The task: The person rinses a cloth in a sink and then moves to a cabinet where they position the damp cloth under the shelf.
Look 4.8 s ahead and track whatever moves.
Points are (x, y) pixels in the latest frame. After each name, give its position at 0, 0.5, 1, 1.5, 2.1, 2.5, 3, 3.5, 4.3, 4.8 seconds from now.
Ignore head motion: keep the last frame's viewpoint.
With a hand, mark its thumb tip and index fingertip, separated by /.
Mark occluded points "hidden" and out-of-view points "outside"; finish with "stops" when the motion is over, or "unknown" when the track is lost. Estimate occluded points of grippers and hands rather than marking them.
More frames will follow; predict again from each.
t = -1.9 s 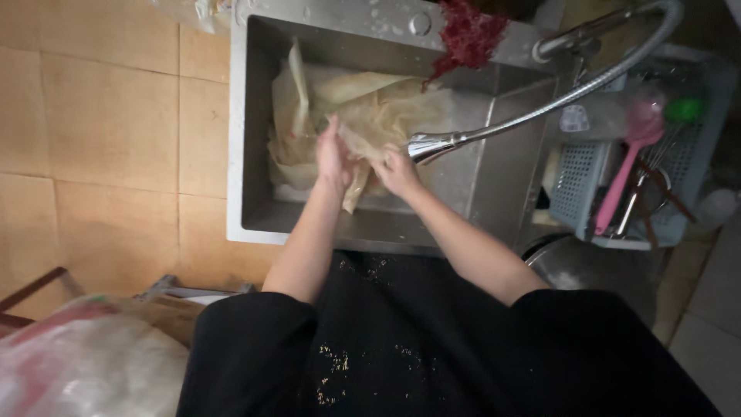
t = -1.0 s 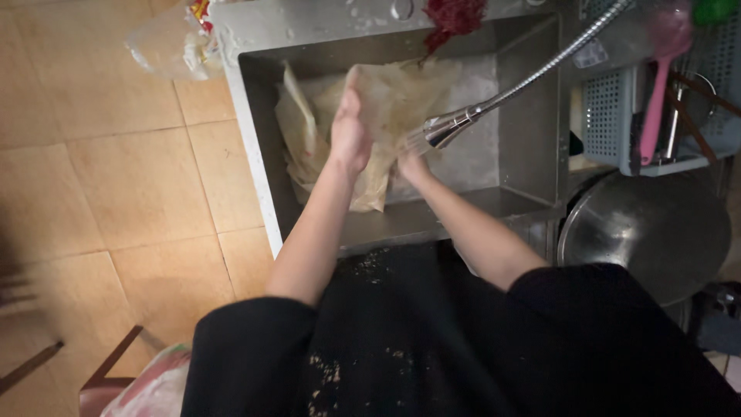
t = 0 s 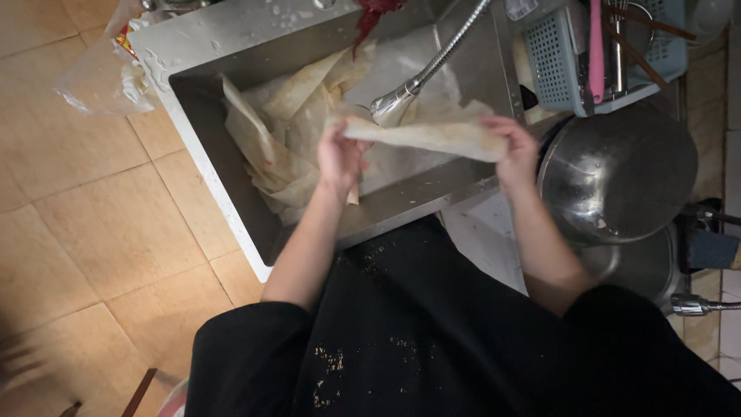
round beige cloth: (423, 136) (297, 110) (350, 138) (342, 131) (376, 131) (297, 134) (390, 140) (364, 129) (415, 108) (588, 52)
left hand: (340, 123)/(350, 118) (231, 161)/(243, 123) (353, 128)/(368, 130) (322, 149)/(349, 147) (368, 119)/(368, 123) (291, 181)/(294, 182) (361, 171)/(361, 171) (334, 143)/(333, 150) (375, 107)/(379, 78) (450, 103)/(450, 87)
right hand: (489, 137)/(489, 135) (350, 152)/(346, 149) (359, 168)/(353, 150) (406, 103)/(380, 106) (418, 142)/(414, 152) (340, 96)/(322, 103) (467, 91)/(453, 94) (431, 132)/(422, 127) (432, 116)/(422, 88) (710, 79)/(699, 70)

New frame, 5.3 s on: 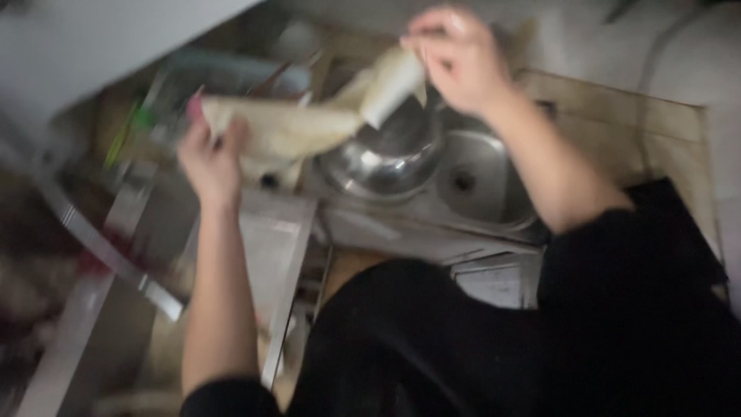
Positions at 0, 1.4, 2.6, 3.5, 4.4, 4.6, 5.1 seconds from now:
thin beige cloth: hidden hidden (215, 269) (208, 295) (212, 242) stops
left hand: (239, 122)/(234, 116) (525, 20)/outside (259, 239)/(249, 233) (195, 309)/(212, 314) (245, 320)/(219, 330) (249, 303)/(230, 315) (238, 316)/(240, 315)
right hand: (432, 49)/(423, 47) outside (280, 244)/(283, 235) (219, 256)/(218, 260) (248, 175)/(231, 162) (259, 269)/(242, 251) (245, 263)/(245, 259)

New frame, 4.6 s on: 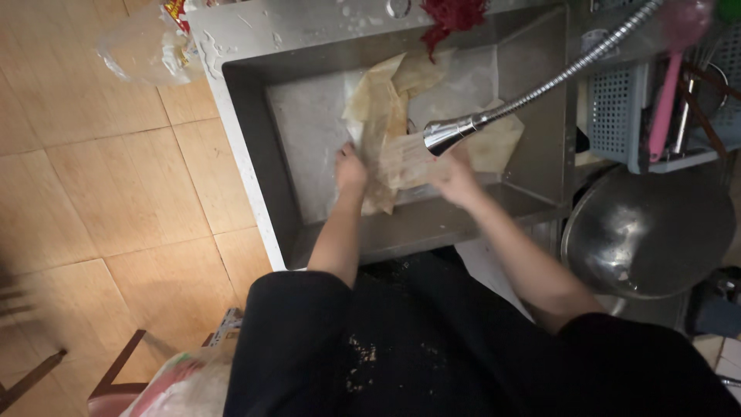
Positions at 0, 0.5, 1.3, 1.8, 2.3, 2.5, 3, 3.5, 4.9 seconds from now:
red mesh scrubber: (453, 14) (453, 14) (488, 141) (407, 188) (342, 132) (354, 90) (368, 122) (355, 146) outside
pale blue silicone spatula: (353, 137) (357, 147) (399, 142) (373, 152) (341, 177) (345, 176) (363, 172) (357, 145) (450, 164)
left hand: (371, 162)/(348, 146) (356, 159)/(352, 156) (386, 172)/(383, 167) (372, 172)/(368, 170) (342, 196)/(339, 199) (345, 204)/(340, 206) (354, 187)/(359, 225) (354, 165)/(367, 174) (413, 127)/(427, 123)
right hand: (429, 177)/(439, 149) (423, 153)/(424, 148) (512, 120)/(488, 125) (422, 162)/(402, 169) (331, 137)/(332, 123) (337, 91)/(344, 88) (364, 69)/(354, 91) (338, 127)/(342, 135) (477, 10)/outside

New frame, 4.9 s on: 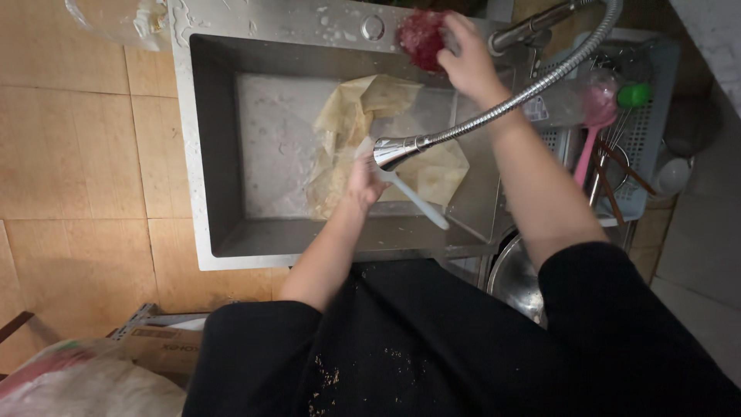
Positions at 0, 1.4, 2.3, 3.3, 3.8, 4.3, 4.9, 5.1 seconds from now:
thin beige cloth: (434, 171) (434, 171) (434, 171) (434, 171) (434, 171) (404, 178) (381, 162) (361, 167)
red mesh scrubber: (423, 39) (415, 102) (415, 102) (415, 102) (415, 102) (404, 102) (519, 67) (528, 61)
pale blue silicone spatula: (399, 185) (326, 160) (342, 158) (583, 213) (611, 171) stops
left hand: (372, 144)/(385, 144) (262, 149)/(255, 140) (309, 153)/(314, 149) (349, 153)/(350, 154) (340, 163)/(344, 162) (355, 181)/(322, 155) (329, 150)/(324, 151) (325, 161)/(320, 161)
right hand: (442, 55)/(451, 15) (367, 164)/(375, 154) (341, 167)/(344, 153) (569, 238)/(569, 238) (538, 168)/(540, 166) (410, 114)/(417, 102) (537, 46)/(526, 47) (534, 42)/(527, 45)

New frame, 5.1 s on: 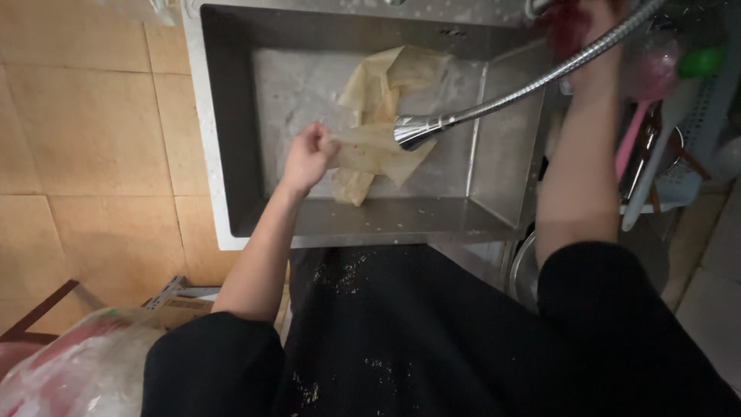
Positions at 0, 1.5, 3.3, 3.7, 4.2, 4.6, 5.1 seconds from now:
thin beige cloth: (376, 151) (410, 147) (435, 128) stops
red mesh scrubber: (567, 28) (424, 176) (566, 43) (545, 68) (544, 66) (542, 67) (575, 21)
wooden-handled kitchen knife: hidden hidden (370, 152) (353, 184) (382, 146) (388, 140) (329, 155)
left hand: (339, 143)/(334, 143) (389, 130)/(378, 131) (372, 188)/(370, 183) (346, 203)/(349, 212) (368, 155)/(370, 174) (363, 170)/(362, 150) (314, 201)/(299, 183)
right hand: (577, 4)/(568, 8) (430, 158)/(423, 160) (604, 7)/(590, 20) (562, 36)/(554, 45) (574, 28)/(564, 45) (568, 30)/(572, 38) outside

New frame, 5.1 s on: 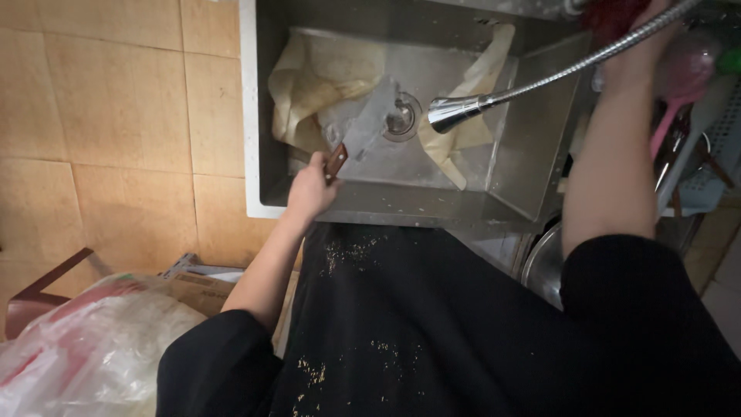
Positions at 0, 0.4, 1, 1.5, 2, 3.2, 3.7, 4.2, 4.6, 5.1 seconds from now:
red mesh scrubber: (609, 17) (405, 176) (379, 115) (385, 123) (370, 108) (403, 76) (389, 83) (379, 126) (389, 115) (382, 101)
wooden-handled kitchen knife: (359, 133) (365, 123) (366, 131) (326, 108) (372, 122) (349, 124) (368, 129) (341, 127) (372, 126) (369, 131)
left hand: (340, 176)/(327, 158) (358, 158)/(352, 157) (356, 165)/(355, 162) (316, 140)/(322, 150) (364, 167)/(354, 149) (341, 168)/(329, 152) (359, 172)/(347, 159) (334, 137)/(344, 149) (348, 141)/(353, 174) (346, 144)/(350, 182)
right hand: outside (425, 145)/(412, 149) (394, 78)/(383, 93) (406, 104)/(386, 100) (372, 94)/(367, 99) (420, 67)/(401, 65) (409, 60)/(405, 67) (399, 107)/(382, 102) (421, 87)/(400, 101) (411, 68)/(392, 78)

